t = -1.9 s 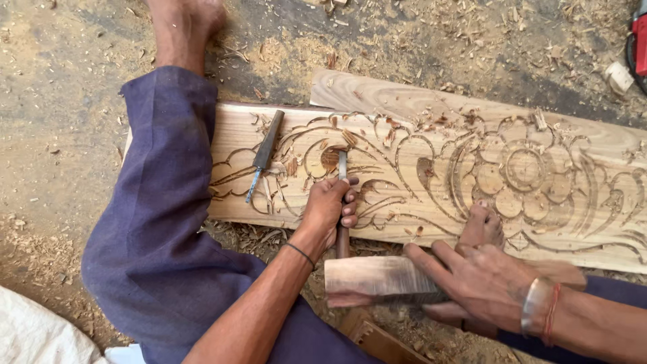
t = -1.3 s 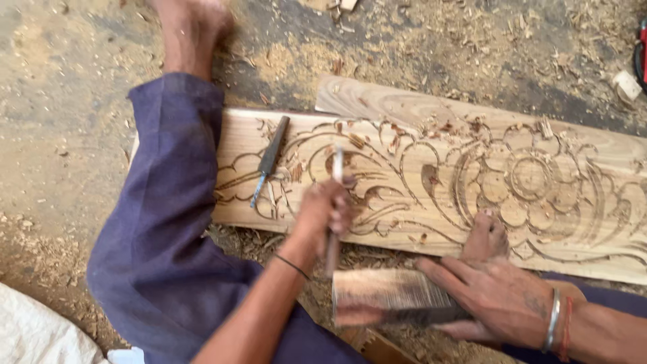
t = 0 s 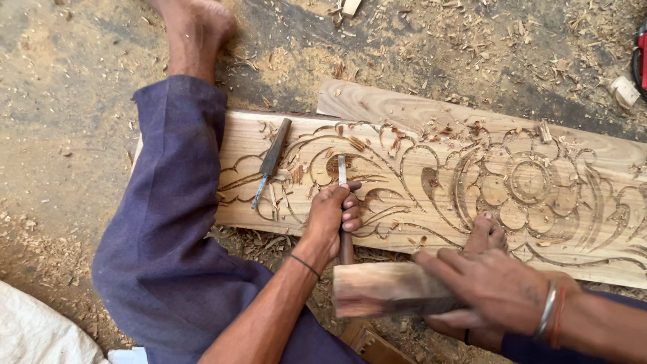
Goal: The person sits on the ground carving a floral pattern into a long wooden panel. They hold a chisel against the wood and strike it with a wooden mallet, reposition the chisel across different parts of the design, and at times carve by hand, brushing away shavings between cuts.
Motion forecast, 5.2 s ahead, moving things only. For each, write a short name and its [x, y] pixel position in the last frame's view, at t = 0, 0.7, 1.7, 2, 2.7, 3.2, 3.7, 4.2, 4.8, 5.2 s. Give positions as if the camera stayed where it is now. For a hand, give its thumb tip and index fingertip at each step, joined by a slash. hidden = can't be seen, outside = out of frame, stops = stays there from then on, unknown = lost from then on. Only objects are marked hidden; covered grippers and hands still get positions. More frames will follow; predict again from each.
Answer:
steel chisel with round brown wooden handle: [345, 210] [358, 237] [349, 235] [344, 235] [340, 234] [338, 230] [336, 233] [324, 235] [329, 228] [328, 226]
dark wooden club mallet: [445, 289] [480, 180] stops
left hand: [344, 186]/[355, 185] [346, 210]/[363, 213] [345, 203]/[359, 207] [345, 202]/[358, 206] [344, 195]/[356, 203] [347, 190]/[359, 198] [342, 189]/[349, 202] [321, 202]/[341, 213] [327, 202]/[336, 217] [327, 203]/[340, 203]
right hand: [443, 318]/[430, 253] [398, 240]/[395, 251] [348, 244]/[347, 254] [346, 245]/[343, 252] [341, 240]/[337, 250] [340, 233]/[333, 243] [336, 230]/[329, 241] [326, 218]/[323, 230] [332, 213]/[331, 224] [334, 213]/[327, 223]

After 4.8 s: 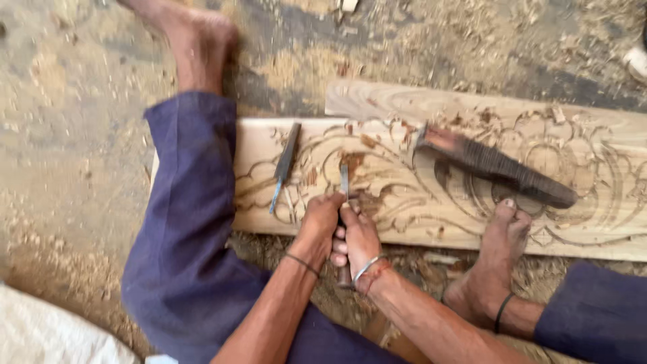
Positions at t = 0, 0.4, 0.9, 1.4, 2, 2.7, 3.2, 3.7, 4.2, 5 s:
steel chisel with round brown wooden handle: [344, 224] [343, 223] [345, 219] [355, 217] [363, 235] [362, 225] [364, 236] [361, 234] [359, 232] [360, 218]
left hand: [340, 199]/[350, 213] [340, 200]/[353, 199] [343, 191]/[355, 196] [351, 189]/[359, 198] [354, 197]/[364, 203] [355, 189]/[362, 198] [360, 196]/[364, 205] [360, 186]/[369, 192] [359, 186]/[367, 194] [356, 183]/[364, 197]
right hand: [346, 210]/[346, 221] [347, 209]/[341, 220] [349, 208]/[345, 212] [359, 204]/[357, 217] [361, 212]/[357, 222] [359, 207]/[356, 216] [363, 216]/[359, 227] [364, 214]/[363, 226] [364, 210]/[358, 219] [365, 207]/[360, 221]

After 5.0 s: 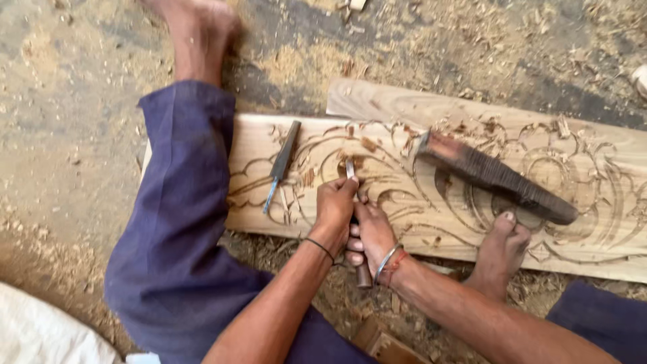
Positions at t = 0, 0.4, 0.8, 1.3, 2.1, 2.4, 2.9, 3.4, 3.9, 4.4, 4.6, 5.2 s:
steel chisel with round brown wooden handle: [356, 220] [355, 228] [361, 227] [373, 224] [380, 224] [382, 215] [382, 219] [382, 216] [381, 214] [383, 214] [382, 213] [399, 205]
left hand: [354, 184]/[361, 200] [352, 183]/[362, 188] [357, 175]/[365, 182] [360, 188]/[372, 191] [370, 189]/[381, 188] [370, 180]/[381, 183] [370, 180]/[381, 183] [368, 173]/[379, 179] [368, 183]/[381, 179] [368, 177]/[377, 174] [366, 172]/[378, 171] [384, 186]/[397, 194]
right hand: [361, 210]/[355, 224] [357, 209]/[352, 217] [361, 204]/[361, 215] [377, 238]/[372, 222] [383, 232]/[377, 213] [387, 226]/[384, 203] [389, 228]/[383, 207] [385, 224]/[381, 202] [386, 225]/[382, 205] [385, 222]/[381, 205] [384, 223]/[380, 201] [405, 218]/[406, 188]

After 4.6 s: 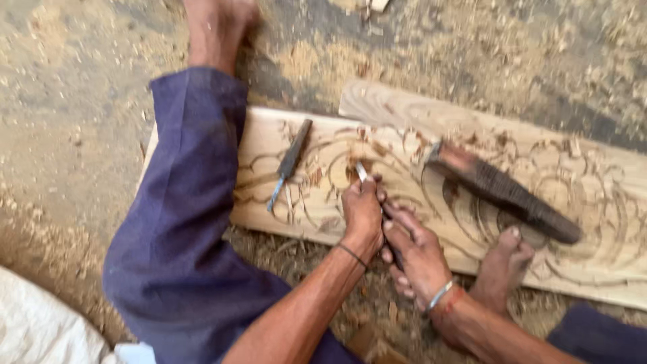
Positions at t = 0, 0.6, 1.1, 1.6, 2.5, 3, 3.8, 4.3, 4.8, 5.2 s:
steel chisel with round brown wooden handle: [384, 218] [403, 212] [374, 219] [401, 216] [362, 231] [352, 227] [338, 227] [414, 199] [507, 174] [434, 169]
left hand: [370, 176]/[383, 177] [388, 192]/[400, 201] [375, 195]/[380, 198] [393, 198]/[399, 205] [352, 205]/[367, 206] [346, 188]/[360, 198] [344, 177]/[354, 191] [375, 190]/[363, 155] [373, 193]/[375, 187] [381, 214]/[379, 212]
right hand: [387, 229]/[383, 206] [408, 226]/[410, 195] [374, 237]/[372, 212] [408, 239]/[404, 209] [367, 247]/[362, 260] [355, 243]/[346, 253] [340, 232]/[330, 233] [409, 211]/[404, 220] [527, 190]/[508, 168] [457, 183]/[435, 163]

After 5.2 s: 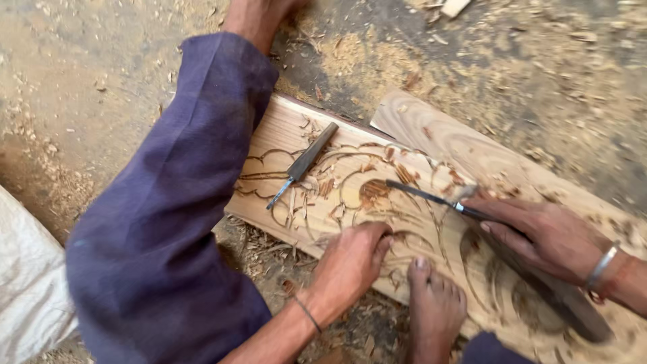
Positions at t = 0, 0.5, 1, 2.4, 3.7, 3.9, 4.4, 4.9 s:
steel chisel with round brown wooden handle: [460, 207] [445, 207] [447, 193] [439, 218] [351, 255] [348, 252] [337, 259] [329, 253]
left hand: [387, 239]/[387, 235] [400, 266]/[394, 261] [410, 259]/[407, 252] [369, 227]/[369, 225] [348, 218]/[360, 225] [347, 213]/[358, 223] [345, 215]/[338, 232] [345, 207]/[335, 223]
right hand: [482, 231]/[463, 200] [480, 233]/[448, 210] [478, 217]/[449, 189] [455, 243]/[444, 203] [351, 279]/[343, 275] [347, 273]/[335, 273] [339, 278]/[319, 277] [330, 274]/[312, 262]

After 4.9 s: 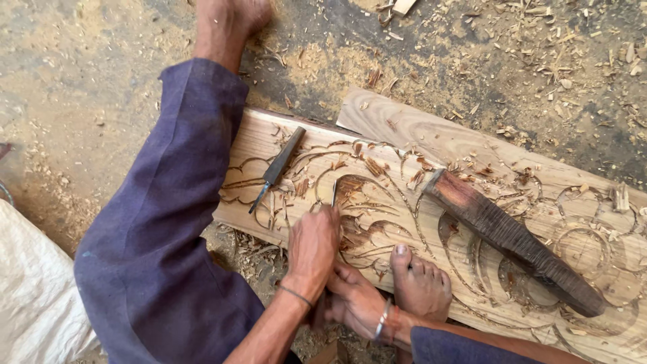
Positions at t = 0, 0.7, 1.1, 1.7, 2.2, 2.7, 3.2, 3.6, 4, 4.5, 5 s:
steel chisel with round brown wooden handle: [326, 253] [323, 249] [322, 250] [330, 234] [414, 226] [405, 232] [419, 241] [438, 265] [520, 169] [429, 187] [380, 160]
left hand: [336, 207]/[329, 223] [334, 205]/[328, 221] [337, 199]/[329, 218] [355, 200]/[341, 211] [353, 229]/[356, 196] [380, 261]/[372, 267] [363, 244]/[372, 248] [347, 209]/[364, 173] [363, 218]/[385, 183] [352, 187]/[345, 148] [385, 173]/[384, 166]
right hand: [328, 273]/[311, 263] [321, 268]/[304, 264] [317, 265]/[303, 262] [314, 250]/[299, 243] [413, 243]/[402, 243] [417, 255]/[411, 225] [441, 263]/[424, 233] [465, 272]/[439, 248] [549, 194]/[535, 168] [496, 200]/[478, 180] [439, 116]/[419, 108]

